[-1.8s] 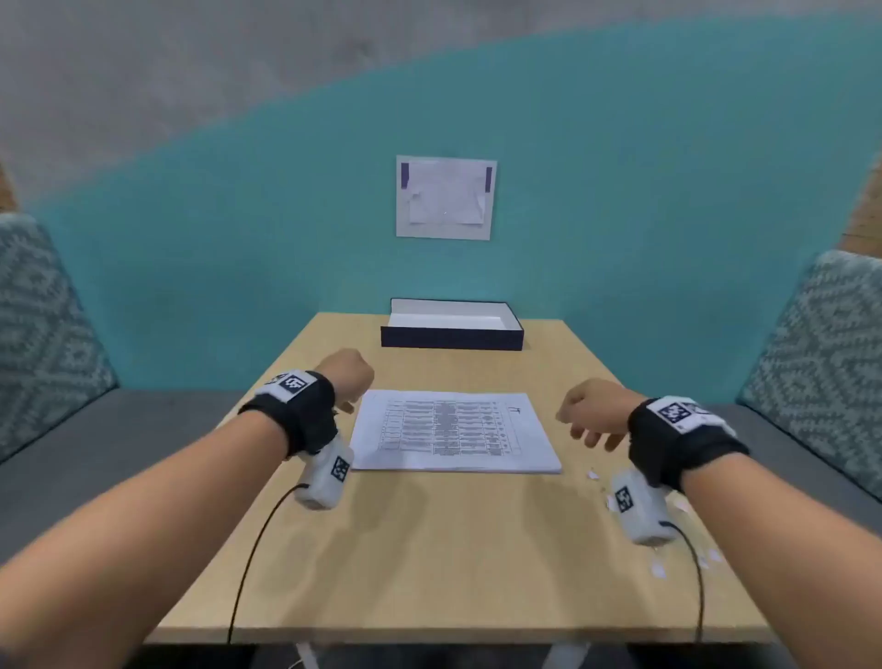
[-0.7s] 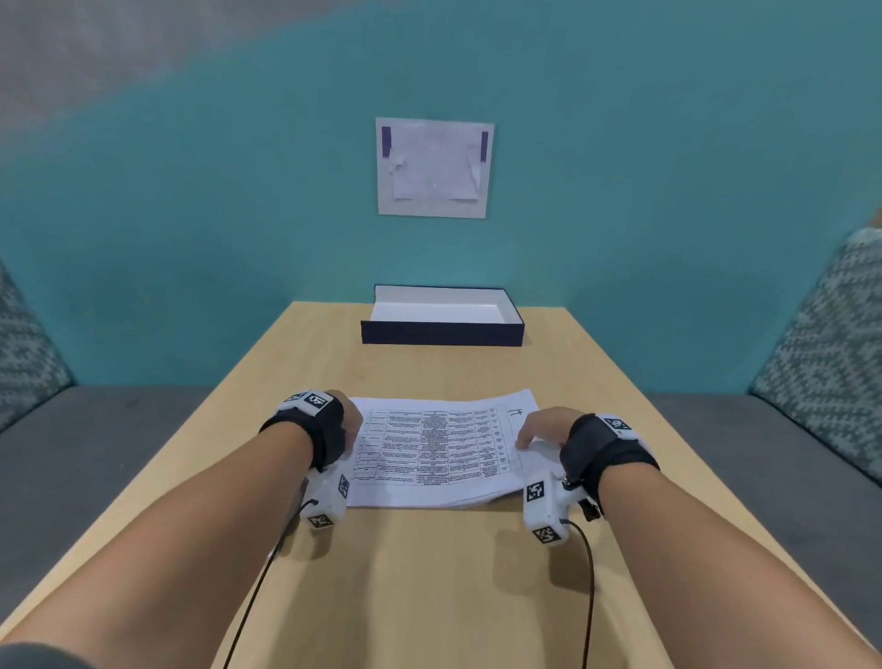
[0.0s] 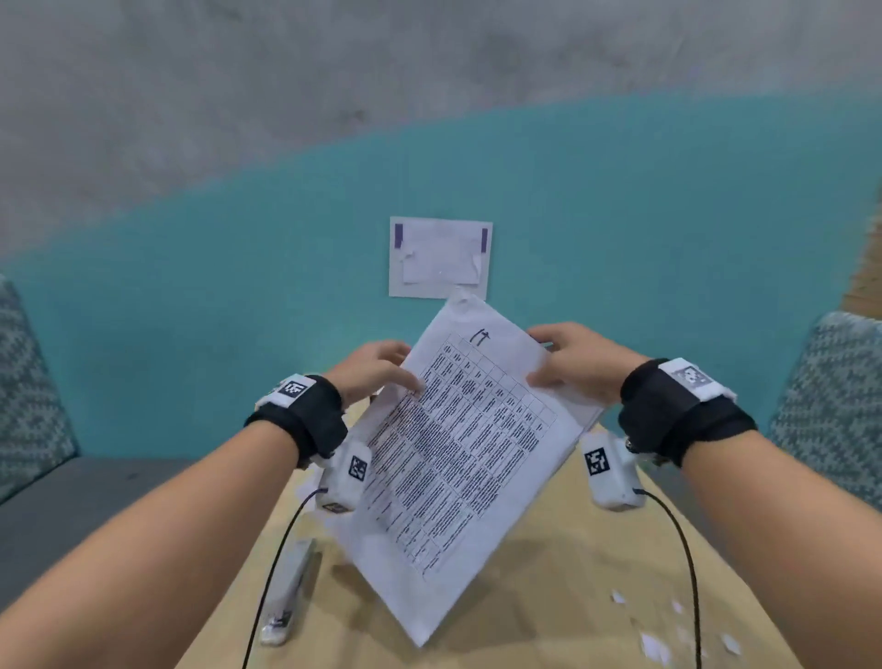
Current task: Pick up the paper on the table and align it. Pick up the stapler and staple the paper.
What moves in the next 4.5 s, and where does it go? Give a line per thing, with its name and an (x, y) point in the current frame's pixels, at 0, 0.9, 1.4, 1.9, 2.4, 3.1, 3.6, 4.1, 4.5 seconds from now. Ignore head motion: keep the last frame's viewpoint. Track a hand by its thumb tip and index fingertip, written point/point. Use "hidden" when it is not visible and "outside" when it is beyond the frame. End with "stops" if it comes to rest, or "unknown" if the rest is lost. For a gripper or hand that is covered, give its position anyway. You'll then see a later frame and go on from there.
stack of printed paper sheets: (448, 459) (443, 477) (445, 473) (436, 460) (422, 427) (268, 364) (304, 391) (386, 443) (393, 450)
light grey stapler: (287, 593) (287, 593) (287, 593) (287, 593) (279, 599) (268, 608) (436, 417) (527, 312) (528, 315)
left hand: (426, 392)/(422, 367) (399, 456)/(389, 417) (388, 471)/(382, 439) (383, 478)/(387, 454) (354, 451)/(363, 412) (215, 401)/(197, 367) (236, 412)/(253, 378) (319, 434)/(345, 410) (330, 435)/(359, 399)
right hand: (533, 380)/(509, 363) (486, 460)/(491, 433) (491, 481)/(492, 457) (482, 481)/(477, 467) (470, 461)/(471, 447) (268, 588)/(283, 605) (428, 431)/(444, 423) (519, 298)/(531, 295) (517, 299)/(531, 300)

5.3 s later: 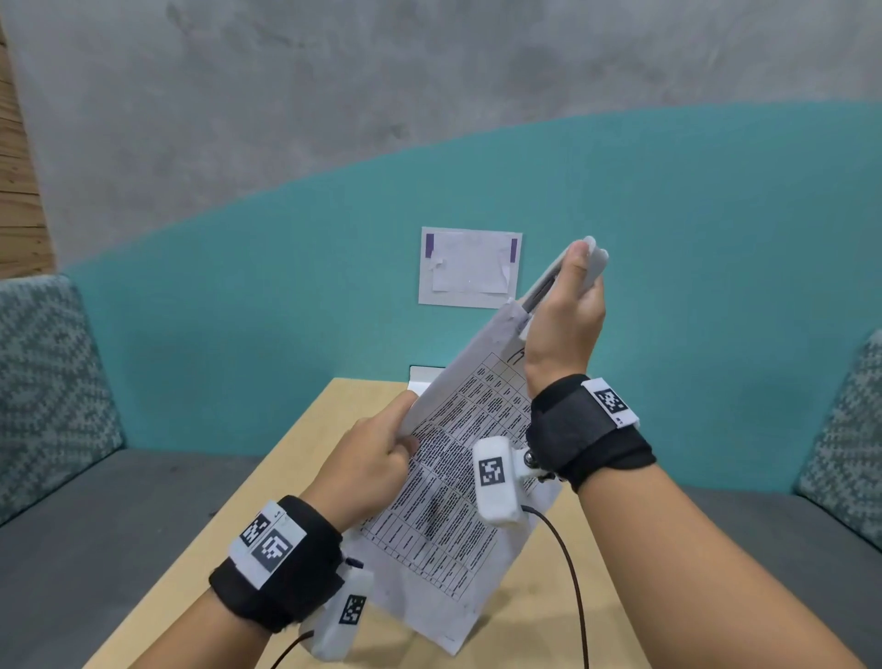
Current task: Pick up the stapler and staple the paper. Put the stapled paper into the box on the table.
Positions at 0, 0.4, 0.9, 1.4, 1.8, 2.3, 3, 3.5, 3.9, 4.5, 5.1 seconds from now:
stack of printed paper sheets: (452, 483) (459, 491) (462, 496) (438, 480) (389, 436) (381, 410) (366, 353) (397, 332) (450, 380) (482, 374) (470, 391)
light grey stapler: (565, 280) (572, 277) (576, 275) (575, 292) (509, 453) (469, 601) stops
left hand: (401, 442)/(427, 426) (407, 444)/(427, 433) (411, 447)/(430, 439) (385, 438)/(409, 423) (328, 422)/(344, 412) (318, 416)/(335, 398) (324, 383)/(319, 356) (334, 356)/(335, 340) (335, 378)/(342, 372) (413, 370)/(413, 371) (408, 385)/(412, 385)
right hand: (583, 244)/(552, 268) (591, 243)/(566, 278) (593, 242)/(566, 258) (605, 250)/(586, 267) (496, 419)/(510, 425) (455, 573)/(470, 568) (494, 470)/(479, 490) (475, 424)/(457, 408) (550, 407)/(540, 406) (548, 386)/(545, 387) (528, 398)/(528, 394)

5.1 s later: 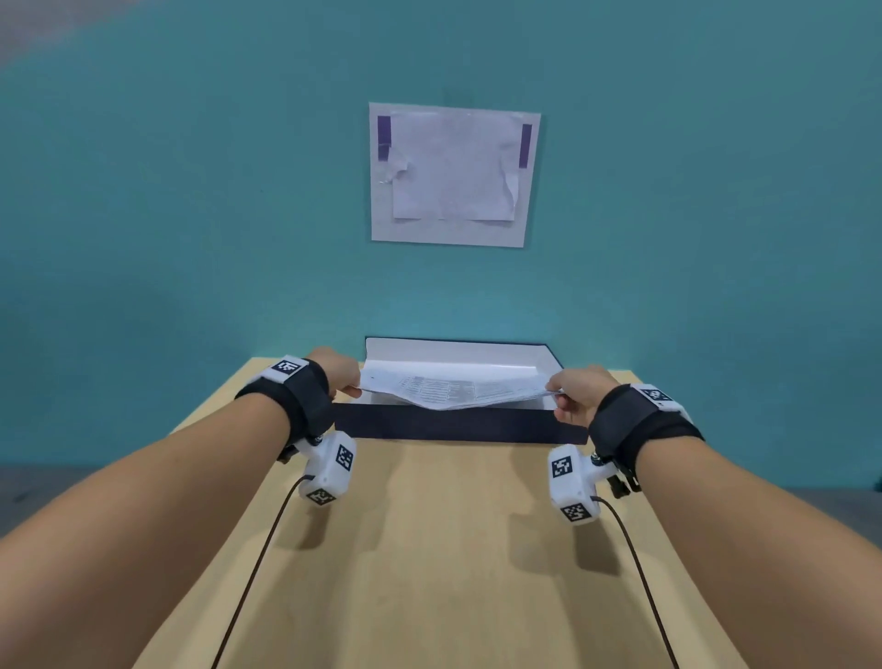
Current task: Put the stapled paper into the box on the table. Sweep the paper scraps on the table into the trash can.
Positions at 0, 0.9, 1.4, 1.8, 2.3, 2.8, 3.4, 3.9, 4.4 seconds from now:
left hand: (348, 379)/(353, 381) (395, 363)/(376, 367) (628, 421)/(625, 424) unknown
right hand: (554, 396)/(556, 391) (551, 374)/(546, 377) (837, 552)/(743, 536) unknown

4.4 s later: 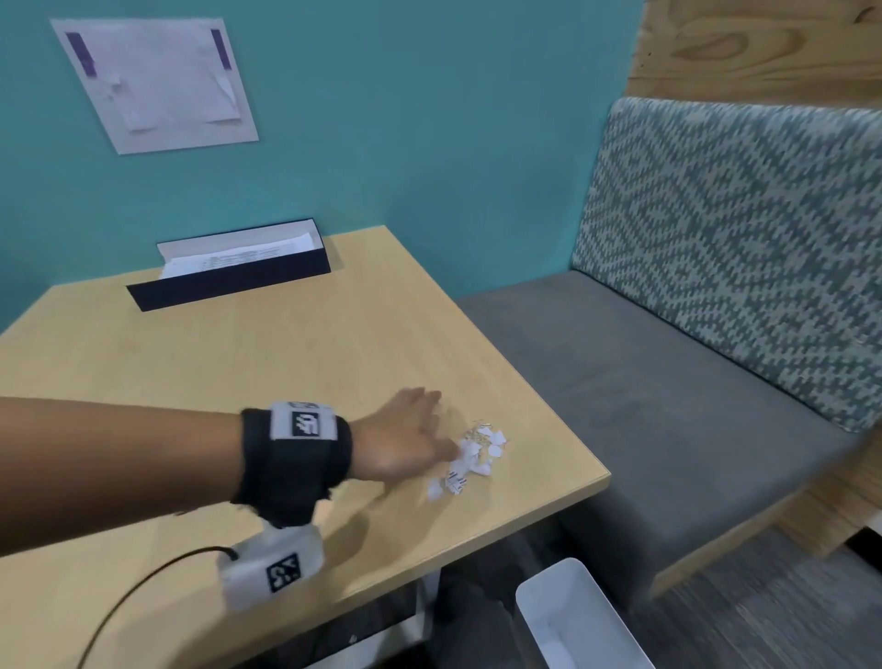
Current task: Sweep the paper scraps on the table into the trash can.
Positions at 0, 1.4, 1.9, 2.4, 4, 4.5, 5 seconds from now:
white plastic trash can: (576, 622) (576, 622) (576, 622) hidden (584, 577) (625, 610) (611, 598)

